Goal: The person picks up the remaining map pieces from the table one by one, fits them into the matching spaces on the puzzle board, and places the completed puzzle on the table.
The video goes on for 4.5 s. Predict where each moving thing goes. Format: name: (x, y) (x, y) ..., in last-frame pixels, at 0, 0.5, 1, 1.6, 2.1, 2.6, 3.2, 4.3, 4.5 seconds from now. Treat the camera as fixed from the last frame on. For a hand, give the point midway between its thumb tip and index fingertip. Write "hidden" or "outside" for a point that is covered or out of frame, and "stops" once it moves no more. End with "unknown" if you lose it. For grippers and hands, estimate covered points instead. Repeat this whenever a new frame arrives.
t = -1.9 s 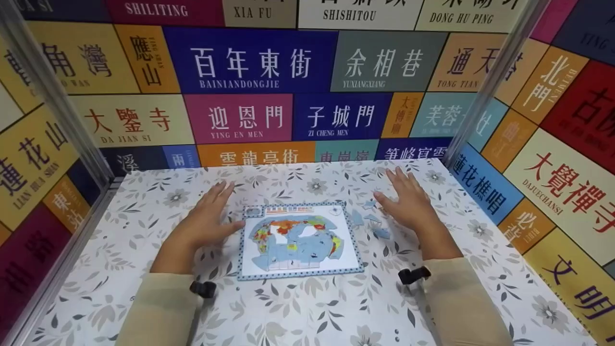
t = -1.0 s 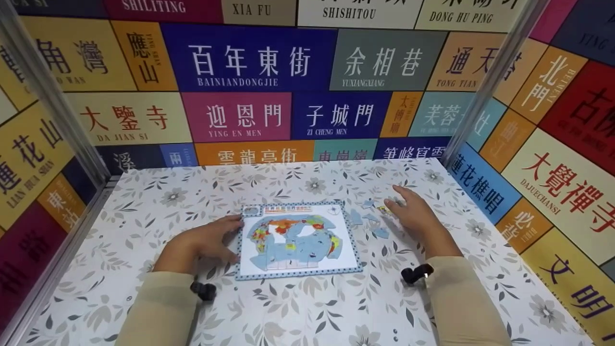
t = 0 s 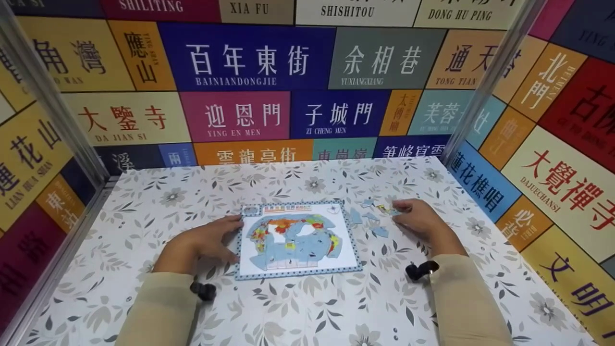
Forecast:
yellow-green and blue map piece: (382, 208) (383, 207) (384, 207) (368, 197) (352, 196) (327, 197) (302, 202) (275, 209) (273, 211)
right hand: (398, 206) (398, 209) (397, 210) (380, 203) (363, 202) (340, 202) (314, 207) (286, 216) (284, 219)

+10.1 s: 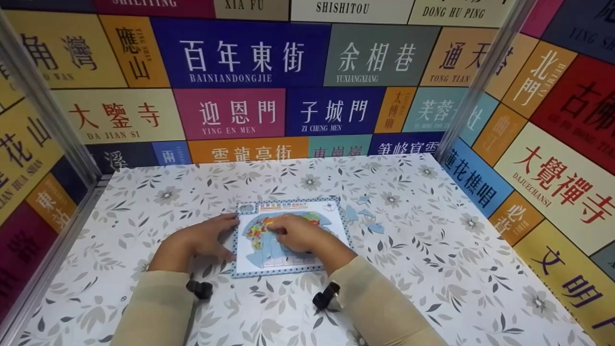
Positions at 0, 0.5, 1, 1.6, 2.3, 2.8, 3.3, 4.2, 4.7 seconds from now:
light blue ocean puzzle piece: (377, 228) (377, 228) (377, 228) (377, 228) (377, 228) (377, 228) (375, 226) (374, 225) (363, 221)
right hand: (278, 226) (283, 220) (304, 217) (337, 211) (374, 209) (382, 215) (381, 220) (383, 223) (371, 219)

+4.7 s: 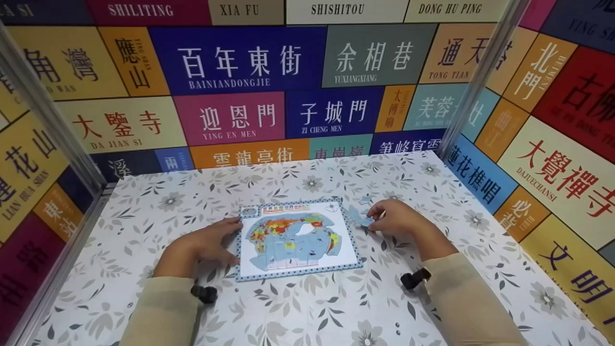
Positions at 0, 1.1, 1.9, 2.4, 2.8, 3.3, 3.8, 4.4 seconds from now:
light blue ocean puzzle piece: (365, 221) (316, 217) (303, 221) (302, 227) stops
right hand: (374, 219) (325, 213) (311, 217) (313, 223) stops

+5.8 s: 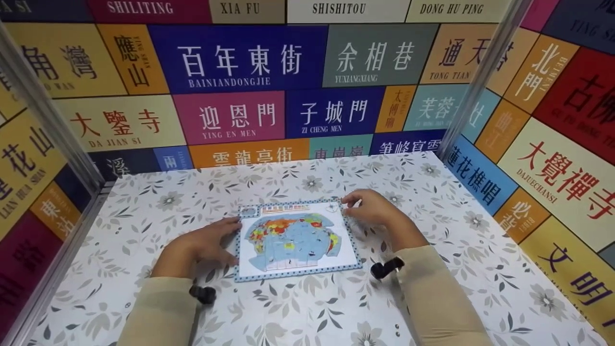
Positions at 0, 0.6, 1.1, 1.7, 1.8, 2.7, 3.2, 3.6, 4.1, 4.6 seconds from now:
light blue ocean puzzle piece: hidden (367, 213) (367, 212) (366, 213) (366, 213) (355, 213) (352, 215) (356, 218) stops
right hand: (349, 203) (378, 203) (374, 210) (373, 211) (374, 211) (366, 210) (362, 213) (366, 217) (367, 220) (368, 221)

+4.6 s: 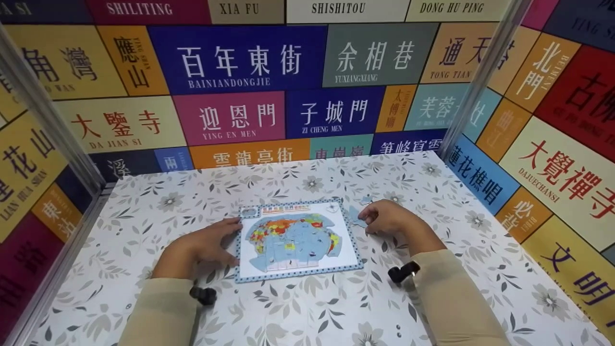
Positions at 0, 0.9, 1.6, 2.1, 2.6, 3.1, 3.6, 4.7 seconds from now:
light blue ocean puzzle piece: (359, 222) (351, 222) (339, 225) (336, 228) stops
right hand: (369, 222) (361, 221) (347, 222) stops

